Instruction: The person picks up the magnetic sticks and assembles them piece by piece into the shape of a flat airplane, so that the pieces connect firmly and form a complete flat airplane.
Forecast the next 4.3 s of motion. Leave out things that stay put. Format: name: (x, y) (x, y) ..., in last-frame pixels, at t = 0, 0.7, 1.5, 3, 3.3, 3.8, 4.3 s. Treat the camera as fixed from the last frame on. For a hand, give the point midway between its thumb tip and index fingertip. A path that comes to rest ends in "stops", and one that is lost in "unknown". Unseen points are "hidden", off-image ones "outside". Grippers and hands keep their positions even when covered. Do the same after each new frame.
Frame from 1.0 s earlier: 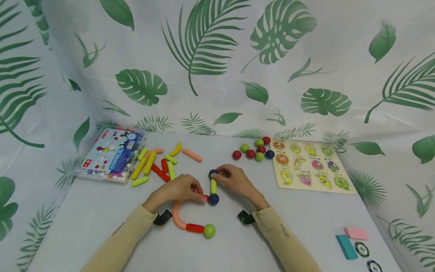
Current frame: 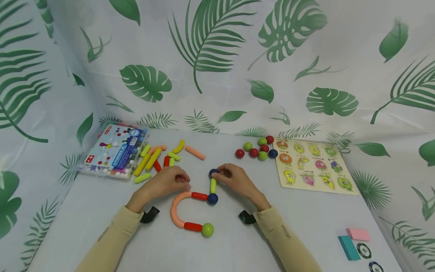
curved yellow magnetic stick: (179, 147) (179, 147) (179, 146) (199, 145) (218, 155) (225, 163) (227, 165)
left hand: (197, 184) (190, 178) (199, 193) (200, 191) (204, 186) (211, 185) (207, 197)
right hand: (222, 174) (223, 170) (193, 141) (207, 147) (226, 156) (235, 164) (235, 166)

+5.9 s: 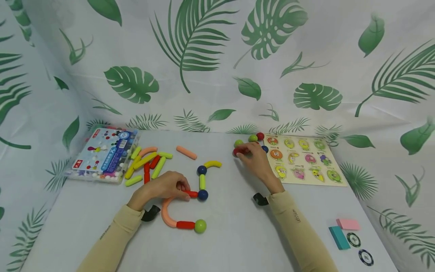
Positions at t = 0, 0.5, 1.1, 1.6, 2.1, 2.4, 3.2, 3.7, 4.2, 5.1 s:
red magnetic ball: (237, 152) (236, 153) (235, 156) (231, 162) (229, 164) (228, 166) stops
left hand: (196, 195) (196, 195) (200, 175) (212, 162) (215, 165) (214, 165) (213, 164) (214, 166) (194, 159) (167, 172)
right hand: (245, 151) (244, 152) (242, 156) (238, 162) (236, 166) (235, 167) stops

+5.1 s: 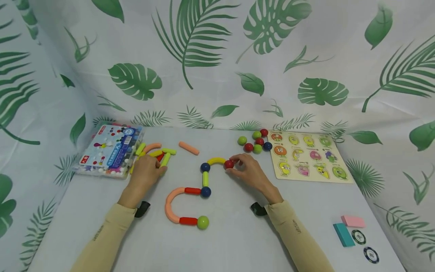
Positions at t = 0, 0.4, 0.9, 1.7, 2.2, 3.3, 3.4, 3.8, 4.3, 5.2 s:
long lime green magnetic stick: (164, 161) (177, 164) (224, 180) (229, 195) (228, 195) (236, 179) (236, 180) (230, 182) stops
left hand: (171, 168) (184, 169) (225, 185) (219, 187) (206, 193) stops
right hand: (236, 166) (236, 166) (239, 166) (243, 166) (238, 185) (244, 181) (244, 181) (238, 180) (235, 175) (236, 175)

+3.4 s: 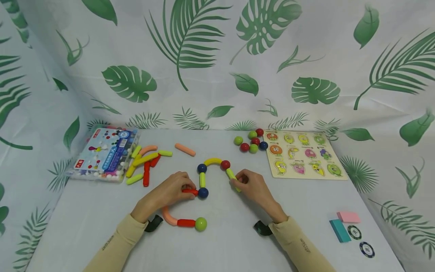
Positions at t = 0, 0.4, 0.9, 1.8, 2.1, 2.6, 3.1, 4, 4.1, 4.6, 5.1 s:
long lime green magnetic stick: (233, 180) (227, 182) stops
green magnetic ball: (254, 148) (254, 148) (254, 148) (254, 148) (254, 148) (254, 148) (253, 153) (228, 200) stops
left hand: (202, 194) (203, 194) (202, 194) (202, 194) (201, 194) (201, 194) (201, 194) (201, 194) (201, 194) (218, 179) (233, 181)
right hand: (241, 180) (235, 180) (231, 175) (233, 175) (248, 163) (259, 147) (258, 152) (235, 199) stops

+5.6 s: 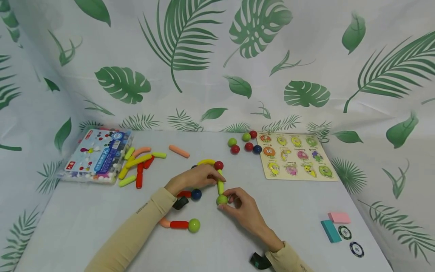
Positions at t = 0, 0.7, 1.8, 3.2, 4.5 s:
magnetic stick and ball assembly: (185, 194) (185, 194) (182, 193) (182, 184) (182, 184)
long lime green magnetic stick: (220, 182) (221, 182) (216, 174) stops
green magnetic ball: (222, 200) (222, 200) (220, 197) (217, 189) (217, 188)
short red magnetic stick: (148, 162) (148, 162) (148, 162) (146, 157) (190, 174)
left hand: (228, 182) (228, 183) (184, 194) (153, 159) (198, 176)
right hand: (229, 200) (229, 199) (227, 196) (224, 188) (225, 188)

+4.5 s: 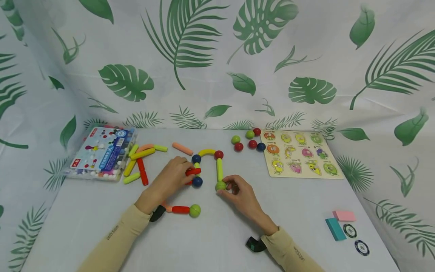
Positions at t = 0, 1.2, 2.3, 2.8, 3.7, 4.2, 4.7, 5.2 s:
magnetic stick and ball assembly: (186, 182) (186, 184) (184, 185) (182, 183) (180, 167) stops
blue magnetic ball: (196, 159) (196, 159) (196, 161) (194, 161) (193, 147) stops
curved yellow magnetic stick: (207, 152) (207, 152) (206, 153) (203, 152) (201, 140) stops
red magnetic ball: (218, 155) (218, 155) (217, 155) (215, 154) (212, 141) stops
long lime green magnetic stick: (220, 170) (220, 170) (220, 169) (218, 169) (214, 155) stops
green magnetic ball: (221, 186) (222, 186) (222, 184) (221, 184) (217, 169) stops
short red magnetic stick: (194, 172) (210, 185) (210, 185) (208, 185) (204, 169) stops
left hand: (201, 174) (217, 186) (211, 185) (186, 185) (184, 167) (172, 163) (149, 170) (145, 173)
right hand: (228, 186) (230, 186) (229, 184) (227, 184) (223, 169) stops

